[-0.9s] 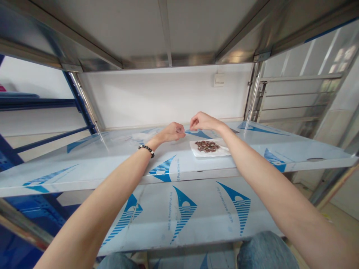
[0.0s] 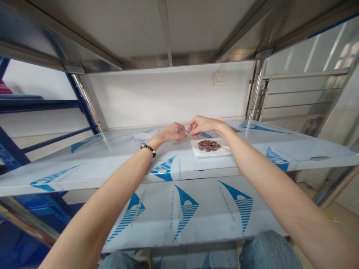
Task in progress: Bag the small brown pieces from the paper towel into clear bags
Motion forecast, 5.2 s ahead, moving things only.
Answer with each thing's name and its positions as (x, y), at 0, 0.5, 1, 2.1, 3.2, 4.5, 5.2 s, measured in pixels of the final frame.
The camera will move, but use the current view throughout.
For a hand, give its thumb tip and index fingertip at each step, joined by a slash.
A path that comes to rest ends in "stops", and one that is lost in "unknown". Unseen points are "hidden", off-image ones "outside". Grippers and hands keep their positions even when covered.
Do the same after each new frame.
small clear zip bag: (182, 137) (180, 136) (180, 137) (178, 135) (176, 134) (180, 133) (184, 123)
left hand: (185, 138)/(185, 137) (186, 136)/(186, 137) (184, 135)/(184, 136) (187, 135)/(183, 138) (185, 126)/(186, 125) (189, 128)/(188, 130) (190, 133)/(192, 131)
right hand: (189, 138)/(191, 136) (179, 130)/(185, 128) (199, 142)/(201, 138) (181, 130)/(182, 128) (204, 149)/(206, 142) (178, 122)/(180, 121) (183, 111)/(188, 115)

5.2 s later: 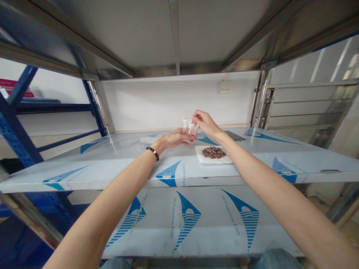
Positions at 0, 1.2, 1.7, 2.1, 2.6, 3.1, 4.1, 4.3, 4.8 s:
small clear zip bag: (189, 129) (187, 123) (185, 134) (185, 136) (186, 136) (188, 139) (188, 138) (188, 138) (191, 136)
left hand: (195, 139)/(197, 137) (190, 128)/(190, 129) (190, 127)/(185, 132) (192, 130)/(190, 131) (193, 132)/(190, 133) (195, 136)/(193, 137) (196, 133)/(193, 135) (195, 133)/(193, 134) (191, 127)/(192, 131)
right hand: (188, 118)/(193, 121) (190, 131)/(191, 130) (202, 150)/(204, 146) (204, 152)/(206, 148) (205, 153)/(206, 148) (194, 126)/(196, 126) (190, 125)/(192, 125) stops

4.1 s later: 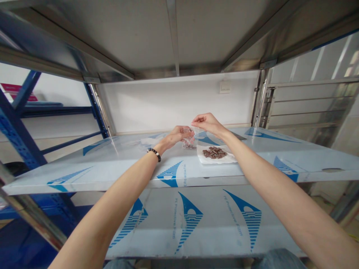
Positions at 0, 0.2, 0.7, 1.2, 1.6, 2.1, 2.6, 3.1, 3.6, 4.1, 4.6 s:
small clear zip bag: (189, 138) (189, 138) (192, 137) (190, 133) (191, 133) (187, 135) (188, 138) (187, 134) (186, 123) stops
left hand: (196, 134)/(194, 136) (196, 133)/(194, 135) (192, 127)/(193, 131) (188, 123)/(187, 127) (188, 124)/(187, 127) (188, 126)/(186, 129) (191, 130)/(190, 133) (188, 128)/(189, 130) (186, 113)/(186, 116) (185, 117)/(186, 121) (182, 118)/(183, 120)
right hand: (191, 125)/(192, 126) (190, 126)/(192, 127) (191, 127)/(193, 127) (191, 125)/(194, 128) (193, 125)/(196, 127) (190, 127)/(192, 130) (191, 131)/(193, 133) (190, 128)/(191, 130) (188, 114)/(187, 116) (187, 117)/(185, 120) (188, 116)/(189, 118)

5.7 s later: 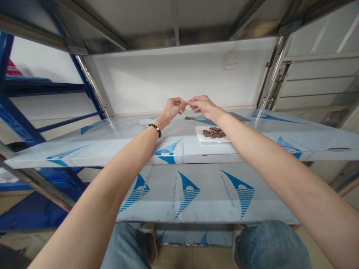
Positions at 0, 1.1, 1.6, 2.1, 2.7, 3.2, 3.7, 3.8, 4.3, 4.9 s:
small clear zip bag: (190, 112) (188, 112) (190, 113) (196, 106) (194, 102) (194, 116) stops
small clear zip bag: hidden hidden hidden hidden (156, 123) (159, 125) (164, 118) (164, 118) (181, 115) (183, 119)
left hand: (189, 104)/(186, 106) (187, 102)/(179, 108) (182, 109)/(183, 111) (156, 112)/(159, 110) (159, 123)/(164, 119) (160, 122)/(165, 118) (165, 106)/(164, 107) (164, 107)/(164, 107) (179, 115)/(187, 111) (180, 117)/(187, 117)
right hand: (185, 103)/(189, 104) (185, 103)/(189, 107) (189, 108)/(189, 108) (200, 100)/(198, 101) (200, 100)/(201, 98) (205, 106)/(205, 98) (207, 130)/(211, 123) (209, 130)/(215, 125) (209, 134)/(212, 128) (209, 128)/(208, 126)

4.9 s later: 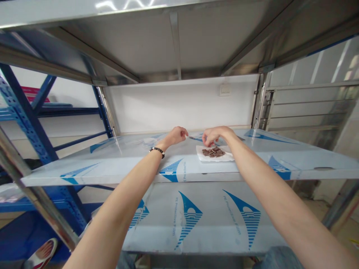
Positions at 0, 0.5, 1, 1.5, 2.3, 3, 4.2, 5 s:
left hand: (182, 137)/(188, 137) (184, 138)/(189, 137) (187, 135)/(189, 128) (185, 133)/(187, 129) (186, 135)/(189, 128) (185, 135)/(187, 128) (191, 127)/(190, 129) (189, 132)/(186, 134)
right hand: (208, 148)/(207, 146) (194, 130)/(193, 128) (188, 130)/(190, 128) (189, 132)/(188, 131) (189, 132)/(188, 132) (189, 134)/(186, 136) (189, 129)/(188, 129) (209, 152)/(211, 146)

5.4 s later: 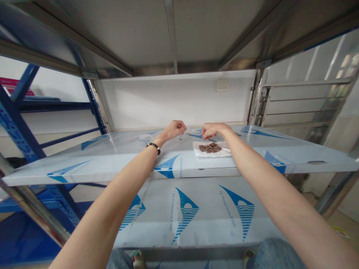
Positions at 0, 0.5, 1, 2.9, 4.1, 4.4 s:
left hand: (186, 129)/(184, 131) (186, 131)/(185, 131) (186, 130)/(186, 131) (187, 125)/(185, 129) (188, 123)/(185, 127) (187, 120)/(185, 125)
right hand: (203, 142)/(205, 139) (188, 127)/(189, 125) (188, 128)/(188, 127) unknown

